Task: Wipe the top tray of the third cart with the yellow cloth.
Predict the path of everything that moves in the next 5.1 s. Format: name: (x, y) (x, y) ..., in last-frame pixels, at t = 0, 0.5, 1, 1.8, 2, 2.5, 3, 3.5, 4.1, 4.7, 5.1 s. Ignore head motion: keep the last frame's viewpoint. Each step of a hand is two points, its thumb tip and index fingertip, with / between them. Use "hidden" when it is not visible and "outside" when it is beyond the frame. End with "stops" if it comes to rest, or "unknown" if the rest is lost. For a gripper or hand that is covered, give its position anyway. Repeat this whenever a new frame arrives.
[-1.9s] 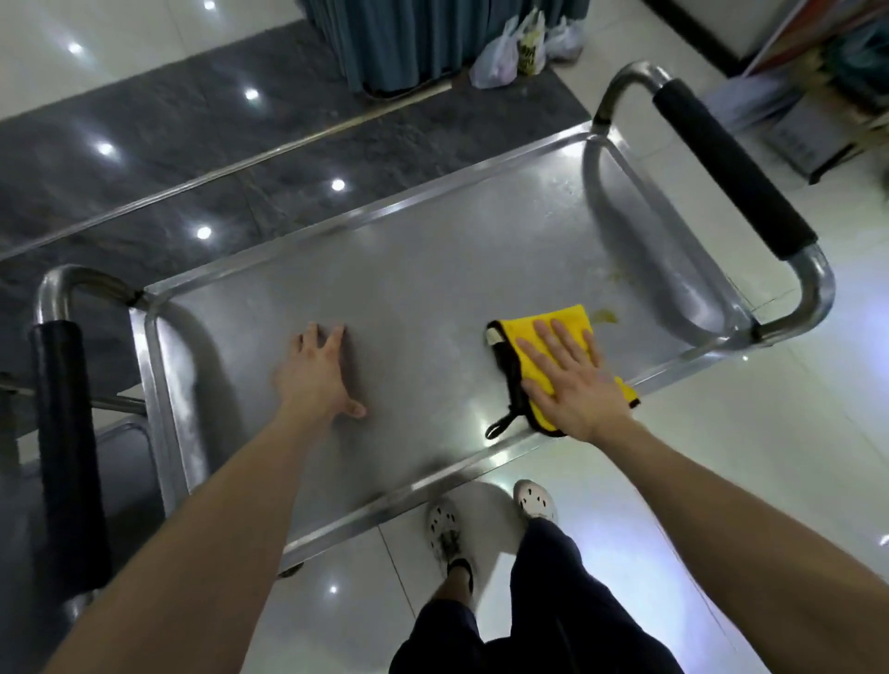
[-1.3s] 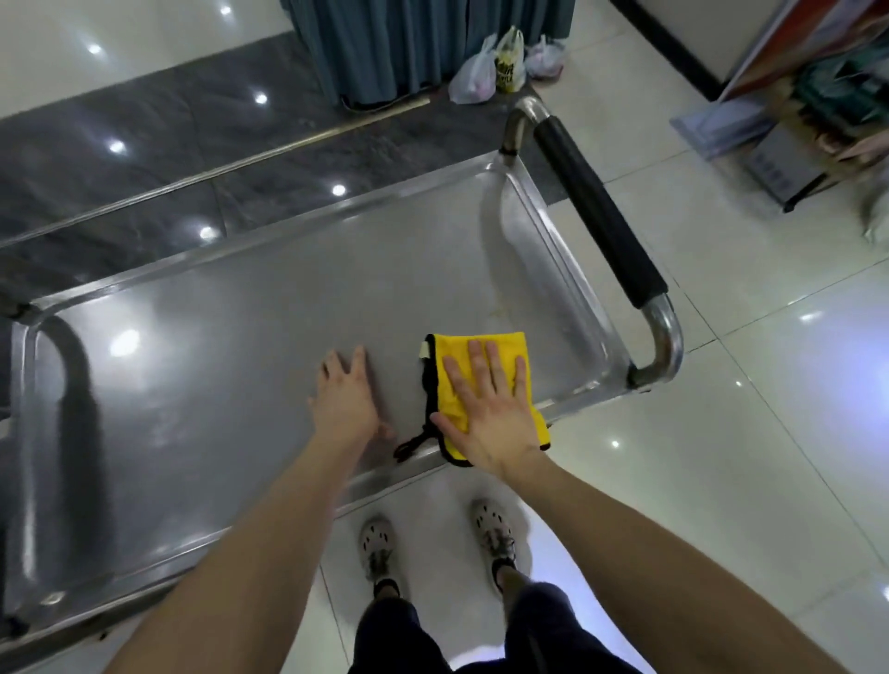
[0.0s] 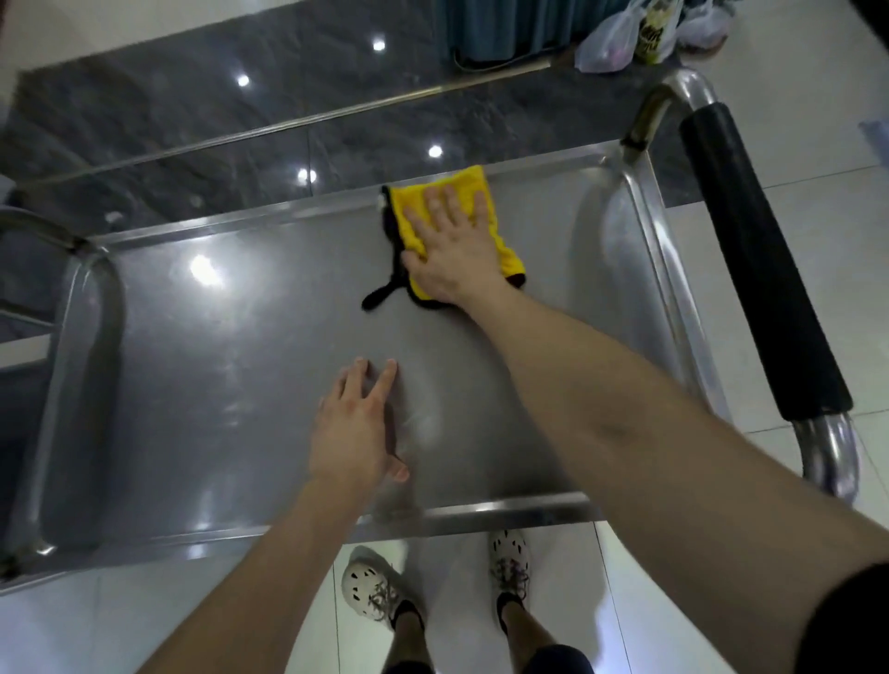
yellow cloth with black trim: (447, 233) (557, 216) (625, 457) (585, 216) (460, 228) (462, 443) (441, 441) (386, 236) (370, 461) (345, 465) (255, 425)
left hand: (420, 473)/(390, 348) (423, 474)/(392, 348) (419, 486)/(392, 360) (418, 466)/(387, 346) (418, 469)/(388, 348) (388, 459)/(344, 394) (282, 447)/(254, 355) (297, 412)/(265, 326) (286, 429)/(248, 358) (190, 547)/(155, 455) (140, 548)/(109, 422)
right hand: (406, 252)/(412, 208) (520, 217)/(532, 177) (578, 458)/(602, 402) (534, 205)/(562, 171) (412, 237)/(423, 195) (421, 475)/(408, 416) (394, 466)/(389, 406) (332, 241)/(353, 200) (330, 499)/(319, 440) (301, 493)/(300, 437) (224, 465)/(209, 414)

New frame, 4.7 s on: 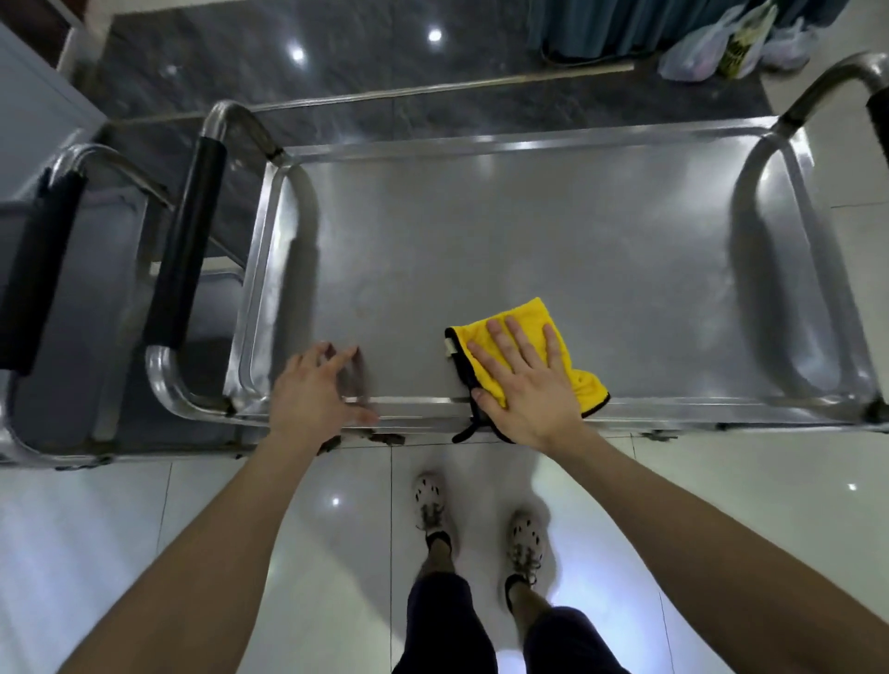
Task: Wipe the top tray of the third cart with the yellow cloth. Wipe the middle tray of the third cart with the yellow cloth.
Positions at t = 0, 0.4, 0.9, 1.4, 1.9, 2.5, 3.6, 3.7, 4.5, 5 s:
yellow cloth with black trim: (521, 368) (437, 328) (390, 201) (384, 338) (309, 364) (309, 207) (306, 391) (304, 400) (298, 575) (328, 533)
left hand: (387, 418)/(352, 342) (349, 411)/(321, 307) (348, 409)/(314, 305) (267, 327)/(264, 299) (189, 280)/(155, 241) (190, 277)/(155, 237) (291, 398)/(277, 370) (286, 416)/(263, 394) (273, 588)/(263, 569) (291, 502)/(278, 498)
right hand: (479, 387)/(479, 341) (408, 358)/(395, 315) (347, 216)/(354, 184) (352, 366)/(339, 323) (282, 404)/(260, 369) (264, 228)/(271, 198) (319, 372)/(312, 362) (332, 390)/(327, 382) (328, 548)/(321, 533) (385, 505)/(383, 491)

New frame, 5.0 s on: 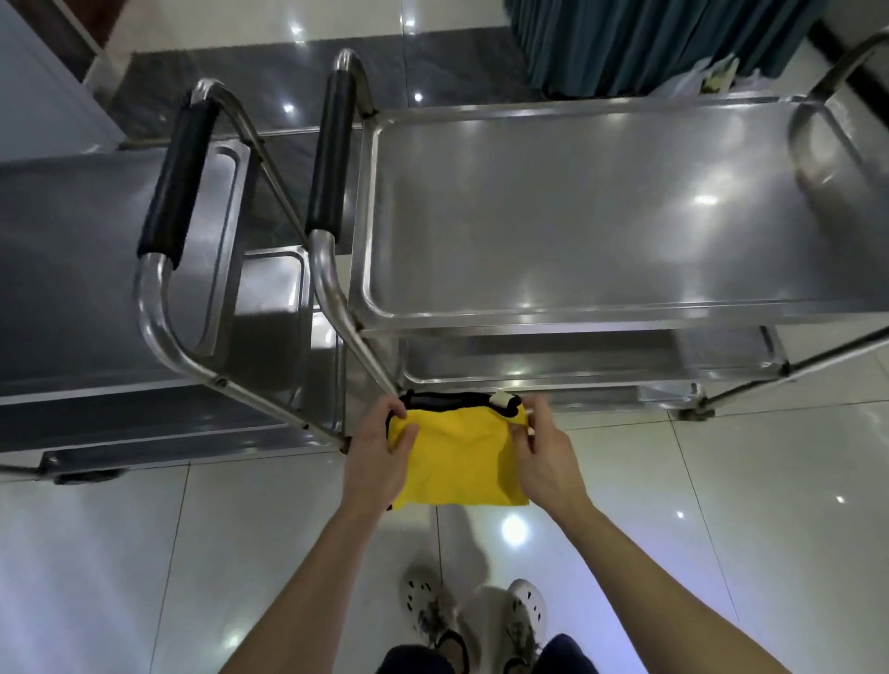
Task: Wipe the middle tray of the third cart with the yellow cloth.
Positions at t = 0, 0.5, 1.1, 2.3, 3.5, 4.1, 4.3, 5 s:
yellow cloth with black trim: (460, 450) (469, 375) (467, 377) (486, 353) (530, 347) (478, 328) (443, 350) (556, 347)
left hand: (414, 424)/(407, 414) (441, 371)/(435, 350) (397, 352)/(388, 355) (386, 357)/(382, 370) (381, 356)/(381, 365) (379, 356)/(381, 374) (378, 356)/(377, 371) (517, 354)/(504, 344)
right hand: (517, 418)/(515, 403) (505, 367)/(501, 353) (444, 396)/(447, 359) (461, 365)/(465, 336) (508, 357)/(509, 330) (445, 343)/(457, 310) (421, 367)/(419, 339) (531, 356)/(532, 328)

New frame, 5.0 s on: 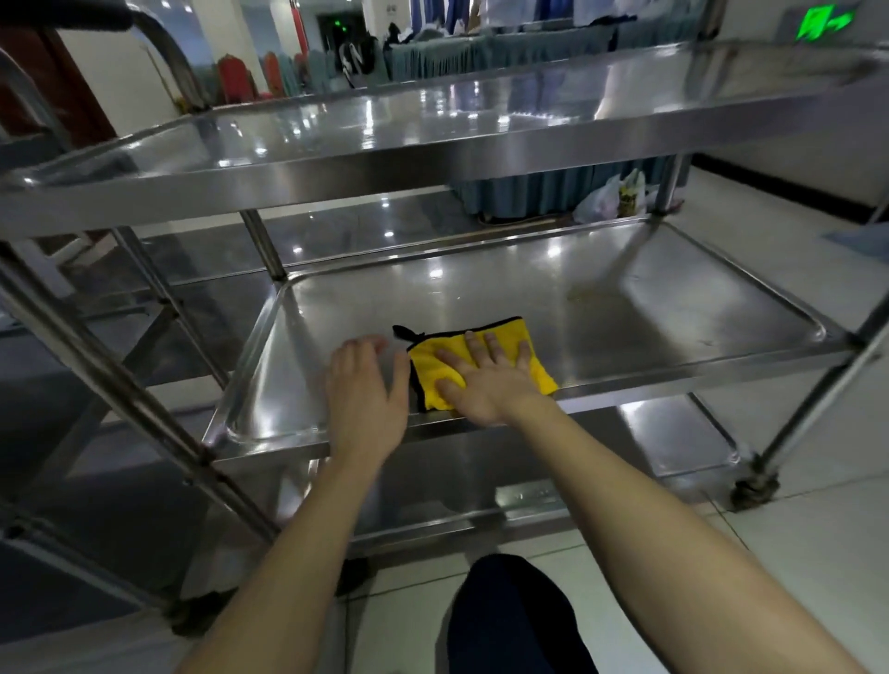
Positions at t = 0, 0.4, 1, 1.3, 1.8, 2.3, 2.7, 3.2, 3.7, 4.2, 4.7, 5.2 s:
yellow cloth with black trim: (479, 363) (538, 357) (545, 358) (547, 356) (511, 330) (524, 358) (659, 346) (646, 342) (693, 296) (653, 306) (663, 326) (689, 287)
left hand: (397, 351)/(385, 349) (415, 359)/(391, 344) (454, 358)/(432, 347) (452, 357)/(430, 341) (452, 357)/(432, 340) (455, 352)/(434, 341) (473, 354)/(456, 343) (544, 338)/(517, 326) (554, 331)/(517, 317) (543, 334)/(515, 316) (556, 334)/(519, 320) (553, 334)/(516, 320)
right hand: (440, 378)/(441, 343) (514, 365)/(501, 337) (507, 374)/(503, 341) (506, 370)/(504, 336) (482, 338)/(481, 313) (501, 370)/(493, 341) (627, 354)/(621, 324) (613, 350)/(602, 322) (652, 301)/(655, 279) (631, 315)/(616, 292) (632, 337)/(620, 310) (664, 292)/(653, 271)

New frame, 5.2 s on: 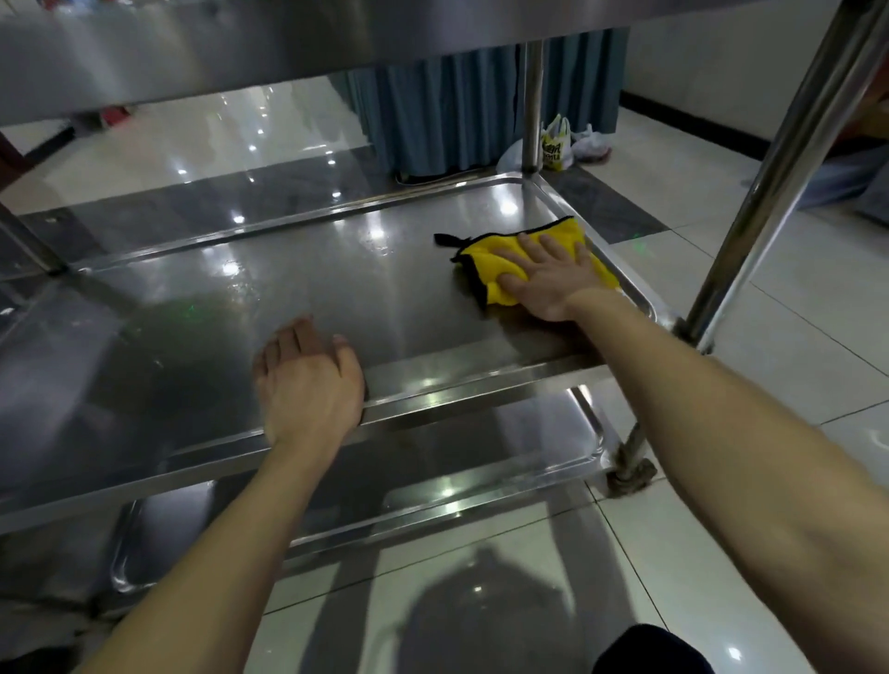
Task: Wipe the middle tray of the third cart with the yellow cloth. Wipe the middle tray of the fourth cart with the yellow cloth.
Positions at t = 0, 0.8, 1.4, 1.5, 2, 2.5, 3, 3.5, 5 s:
yellow cloth with black trim: (535, 264) (445, 320) (235, 345) (234, 351) (175, 353) (99, 412) (30, 377) outside (306, 483)
left hand: (331, 344)/(302, 324) (139, 382)/(132, 366) (101, 366)/(112, 351) (56, 381)/(73, 363) outside outside outside outside (78, 566)/(107, 538)
right hand: (503, 273)/(499, 245) (402, 335)/(406, 300) (181, 369)/(191, 333) (184, 370)/(194, 334) (115, 369)/(143, 330) (50, 442)/(63, 396) outside outside (365, 522)/(330, 456)

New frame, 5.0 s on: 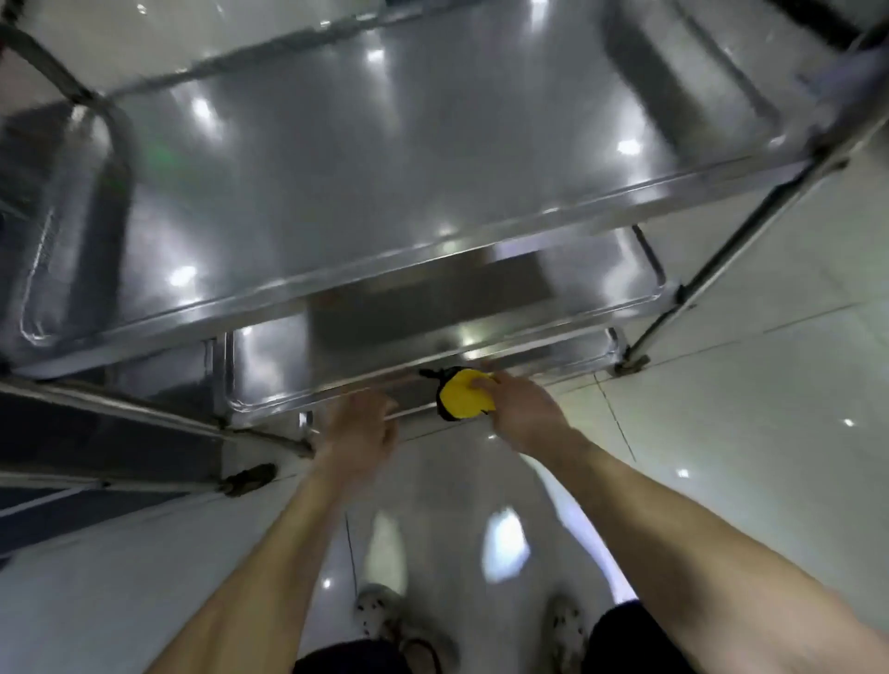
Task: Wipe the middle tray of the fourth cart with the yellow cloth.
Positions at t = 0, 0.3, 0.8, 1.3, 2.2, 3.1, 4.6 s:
yellow cloth with black trim: (465, 393) (679, 422) outside outside outside outside outside
left hand: (392, 428)/(391, 417) (544, 411)/(540, 397) outside outside outside outside outside/(466, 1)
right hand: (498, 410)/(472, 380) (707, 458)/(692, 409) outside outside outside outside outside

